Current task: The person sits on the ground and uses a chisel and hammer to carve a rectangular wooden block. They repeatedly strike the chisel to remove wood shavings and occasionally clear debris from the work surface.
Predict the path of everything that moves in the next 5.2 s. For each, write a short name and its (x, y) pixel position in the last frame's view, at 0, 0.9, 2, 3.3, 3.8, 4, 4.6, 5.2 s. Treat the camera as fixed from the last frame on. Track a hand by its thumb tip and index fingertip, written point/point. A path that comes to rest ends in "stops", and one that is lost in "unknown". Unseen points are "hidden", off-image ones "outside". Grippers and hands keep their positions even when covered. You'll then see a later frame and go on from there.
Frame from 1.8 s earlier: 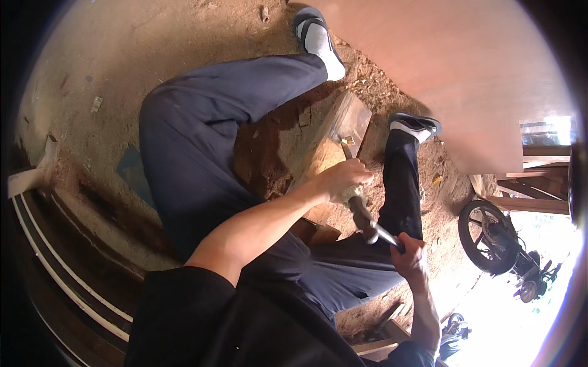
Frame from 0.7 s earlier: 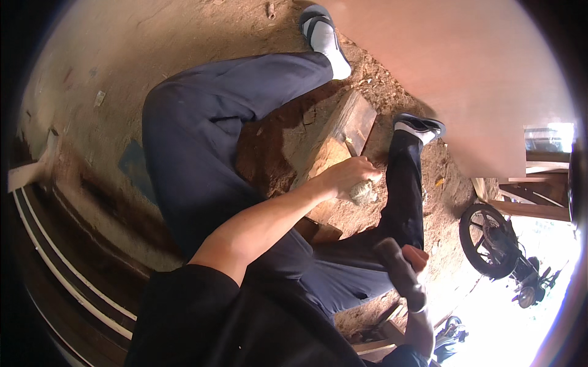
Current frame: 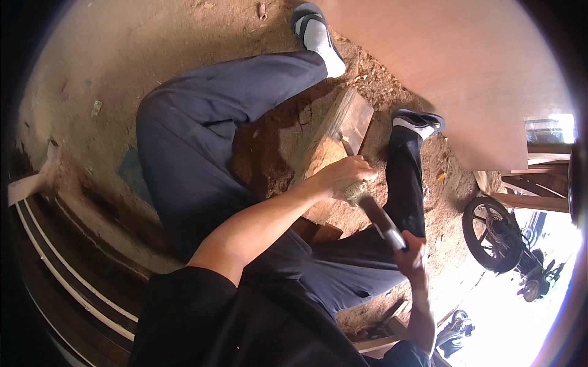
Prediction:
ball-peen hammer: (395, 237) (391, 233) (404, 247) (371, 250) stops
chisel with frayed handle: (354, 167) (353, 169) (349, 170) (326, 167) (324, 156) (330, 167) (342, 171) (341, 168)
left hand: (369, 194)/(362, 185) (369, 189)/(365, 183) (363, 184)/(357, 182) (337, 181)/(333, 152) (332, 165)/(332, 138) (335, 182)/(344, 148) (350, 185)/(363, 171) (342, 164)/(351, 152)
right hand: (395, 244)/(404, 249) (394, 245)/(399, 248) (395, 253)/(400, 254) (355, 259)/(355, 267) (357, 256)/(357, 265) (357, 254)/(357, 264) (357, 252)/(359, 260) (360, 252)/(361, 258)

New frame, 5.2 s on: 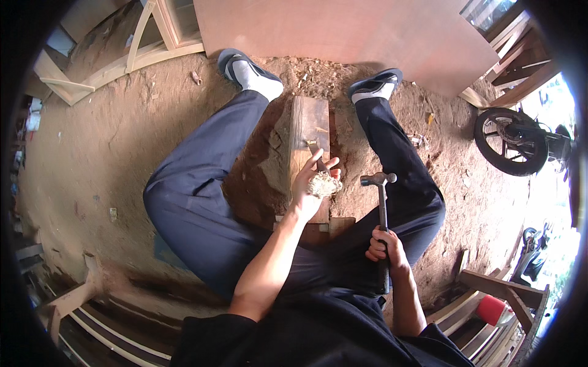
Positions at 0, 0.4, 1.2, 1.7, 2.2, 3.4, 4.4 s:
ball-peen hammer: (383, 220) (383, 219) (363, 224) (371, 248) (369, 239) (379, 234) (361, 215)
left hand: (318, 164)/(322, 149) (319, 160)/(329, 163) (315, 157)/(322, 163) (315, 156)/(323, 161) (312, 157)/(320, 163) (319, 156)/(327, 163) (317, 154)/(325, 161)
right hand: (375, 230)/(379, 235) (376, 229)/(379, 235) (378, 232)/(389, 231) (382, 241)/(390, 236) (381, 237)/(390, 234) (381, 230)/(384, 227) (380, 225)/(383, 218)

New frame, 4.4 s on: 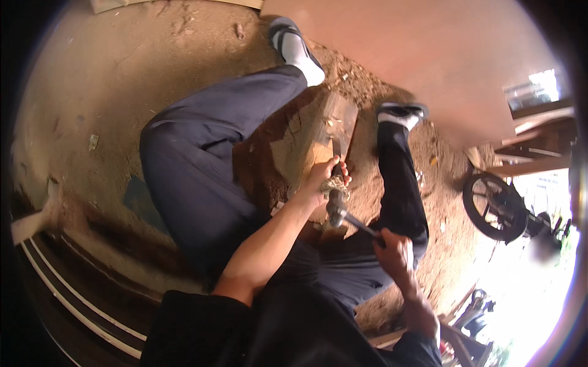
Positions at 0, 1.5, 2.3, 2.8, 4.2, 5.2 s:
ball-peen hammer: (360, 227) (379, 230) (367, 231) (359, 235) (357, 236) (355, 241)
right hand: (375, 241)/(380, 237) (375, 248)/(379, 257) (366, 251)/(370, 255) (364, 252)/(369, 259) (366, 251)/(376, 253) (364, 254)/(374, 252)

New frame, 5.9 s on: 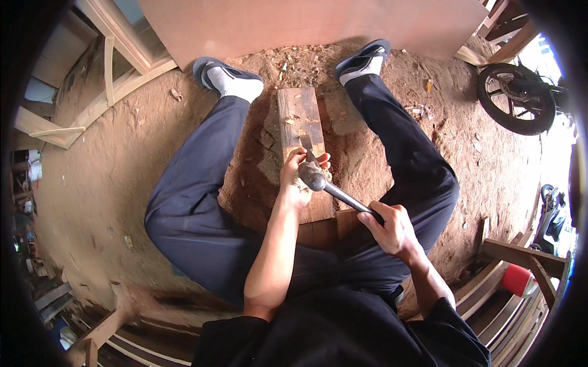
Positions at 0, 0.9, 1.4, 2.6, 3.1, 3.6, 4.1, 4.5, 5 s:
ball-peen hammer: (347, 199) (353, 193) (379, 188) (369, 188) (389, 228) (368, 221) (351, 216) (349, 221) (354, 213)
left hand: (301, 150)/(308, 151) (313, 151)/(313, 144) (333, 159)/(324, 155) (322, 159)/(317, 160) (322, 150)/(320, 154) (311, 141)/(314, 150) (312, 147)/(317, 154) (321, 157)/(317, 158) (323, 159)/(318, 159)
right hand: (361, 215)/(371, 218) (367, 213)/(371, 216) (383, 205)/(384, 225) (375, 205)/(375, 226) (376, 242)/(385, 233) (374, 230)/(382, 225) (368, 232)/(382, 230) (364, 236)/(378, 232) (366, 229)/(381, 227)

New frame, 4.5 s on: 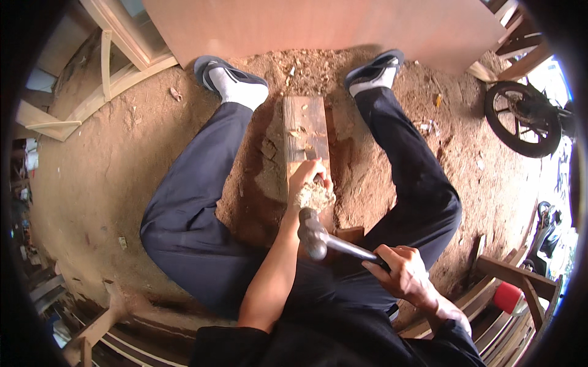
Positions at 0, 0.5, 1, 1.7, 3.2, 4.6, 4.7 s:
ball-peen hammer: (351, 250) (356, 241) (361, 259) (361, 243) (364, 246) (396, 223) (395, 224)
chisel with frayed handle: (314, 176) (314, 180) (313, 182) (316, 181) (316, 185) (375, 234) (375, 236)
left hand: (326, 178)/(322, 178) (328, 179)/(323, 180) (328, 175)/(324, 174) (328, 178)/(327, 181) (327, 180)/(325, 186) (369, 240)/(387, 227) (367, 241)/(384, 228)
right hand: (365, 266)/(379, 262) (367, 257)/(382, 256) (372, 258)/(387, 255) (371, 256)/(385, 253) (376, 265)/(389, 265) (379, 258)/(387, 246) (379, 257)/(387, 247)

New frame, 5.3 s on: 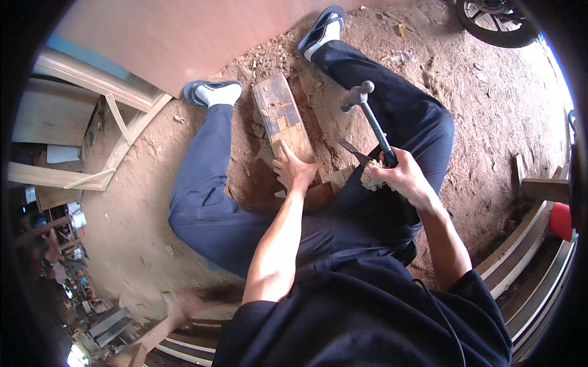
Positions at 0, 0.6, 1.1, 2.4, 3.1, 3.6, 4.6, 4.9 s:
ball-peen hammer: (381, 139) (384, 141) (382, 144) (380, 148) (317, 158) (307, 144) (316, 143) (312, 168)
chisel with frayed handle: (362, 160) (364, 162) (360, 163) (358, 166) (291, 177) (270, 155) (257, 149) (256, 148)
rectangular wooden block: (286, 128) (284, 124) (263, 125) (265, 143) stops
left hand: (320, 164)/(278, 141) (313, 162)/(270, 136) (282, 146)/(242, 117) (295, 164)/(252, 150) (308, 188)/(295, 159) (282, 159)/(272, 144) (270, 152)/(259, 141) (268, 146)/(260, 133)
right hand: (368, 170)/(381, 168) (367, 173)/(380, 171) (366, 170)/(383, 166) (366, 172)/(381, 166) (294, 188)/(313, 177) (290, 166)/(311, 167) (312, 166)/(327, 174) (323, 189)/(313, 169)

